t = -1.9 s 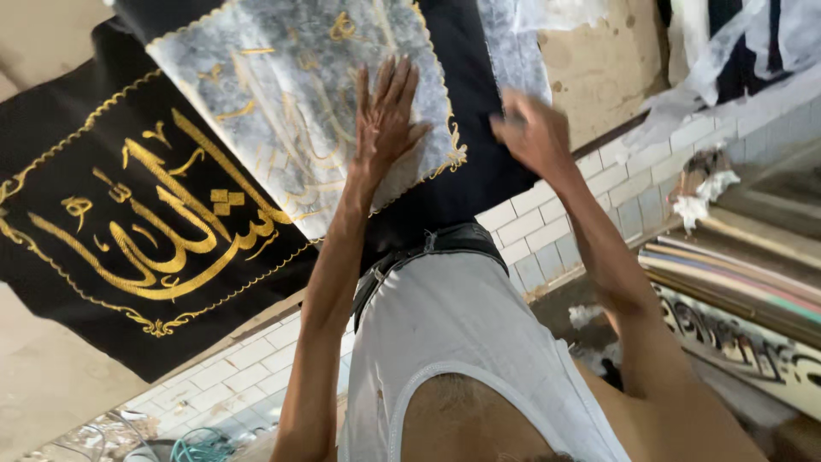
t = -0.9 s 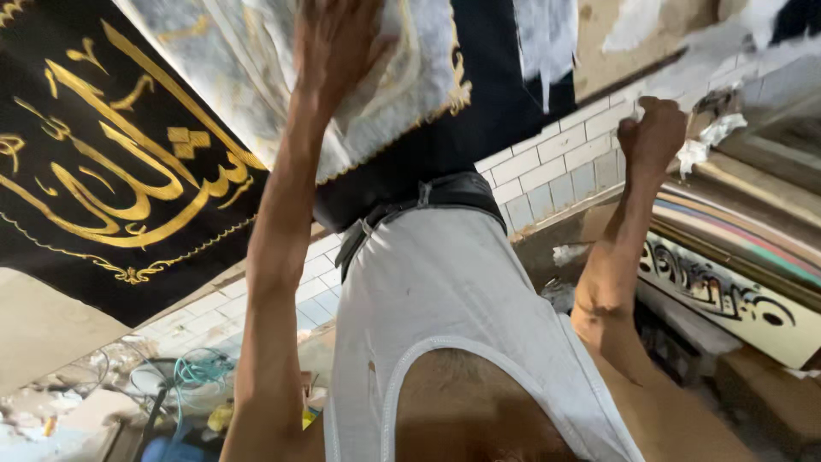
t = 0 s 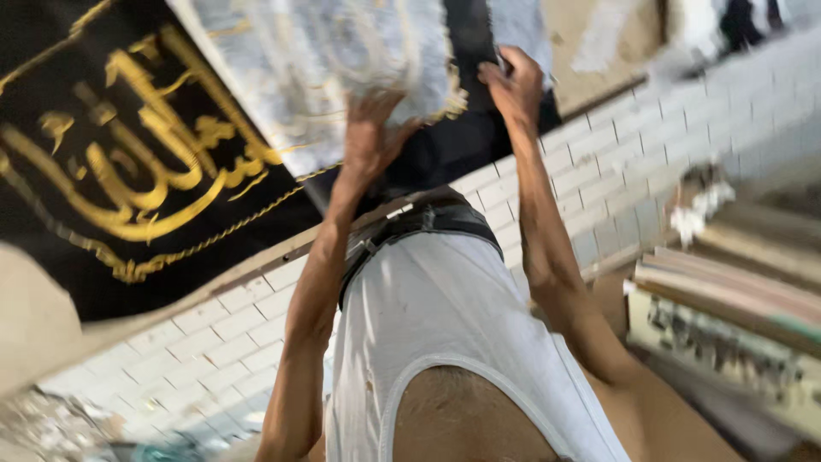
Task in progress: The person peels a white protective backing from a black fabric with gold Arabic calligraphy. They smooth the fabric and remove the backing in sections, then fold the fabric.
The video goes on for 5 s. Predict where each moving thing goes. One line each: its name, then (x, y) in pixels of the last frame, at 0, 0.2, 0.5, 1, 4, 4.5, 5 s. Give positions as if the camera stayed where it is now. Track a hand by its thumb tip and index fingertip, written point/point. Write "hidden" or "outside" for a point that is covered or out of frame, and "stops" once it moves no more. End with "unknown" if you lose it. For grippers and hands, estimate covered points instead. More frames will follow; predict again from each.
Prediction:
black fabric with gold calligraphy: (353, 71) (328, 91) (242, 121) (165, 169) (92, 159) stops
black fabric with gold calligraphy: hidden (492, 51) (492, 51) (390, 81) (351, 35) (350, 44) (351, 49)
left hand: (418, 121)/(403, 91) (418, 66)/(400, 49) (130, 138)/(133, 139) (33, 245)/(22, 242) outside outside outside
right hand: (481, 63)/(490, 50) (433, 73)/(431, 63) (402, 105)/(395, 85) (419, 128)/(420, 100) outside outside outside

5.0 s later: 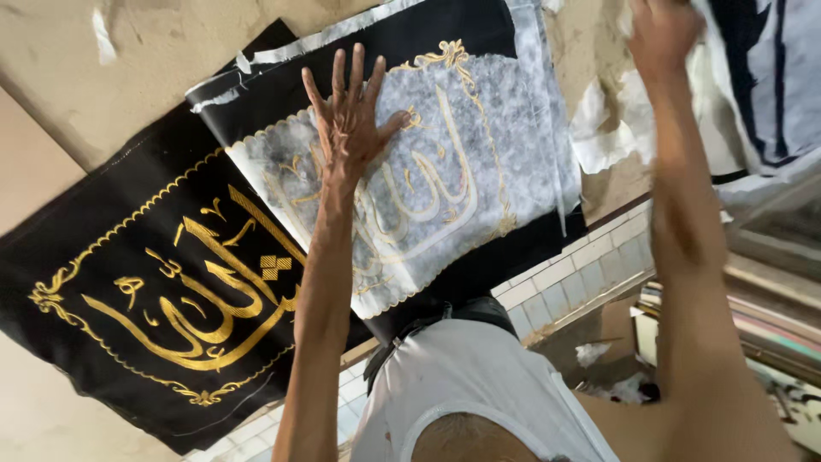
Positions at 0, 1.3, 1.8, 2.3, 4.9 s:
black fabric with gold calligraphy: (404, 180) (398, 172) (405, 173) (402, 194) (377, 188)
long white backing strip: (327, 35) outside hidden hidden hidden
left hand: (408, 117)/(378, 62) (278, 55)/(262, 49) (271, 61)/(256, 56) (412, 205)/(411, 186) (497, 152)/(501, 129)
right hand: (649, 34)/(659, 51) outside (795, 192)/outside (563, 232)/(570, 222) unknown

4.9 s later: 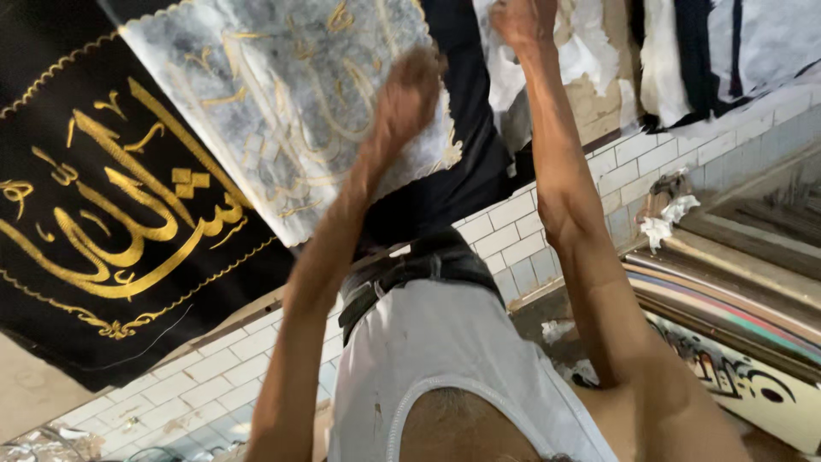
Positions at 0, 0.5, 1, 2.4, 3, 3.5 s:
black fabric with gold calligraphy: (314, 109) (314, 114) (314, 119) (343, 136) (341, 133) (343, 113)
white backing scrap: hidden (486, 70) (601, 271) hidden hidden hidden

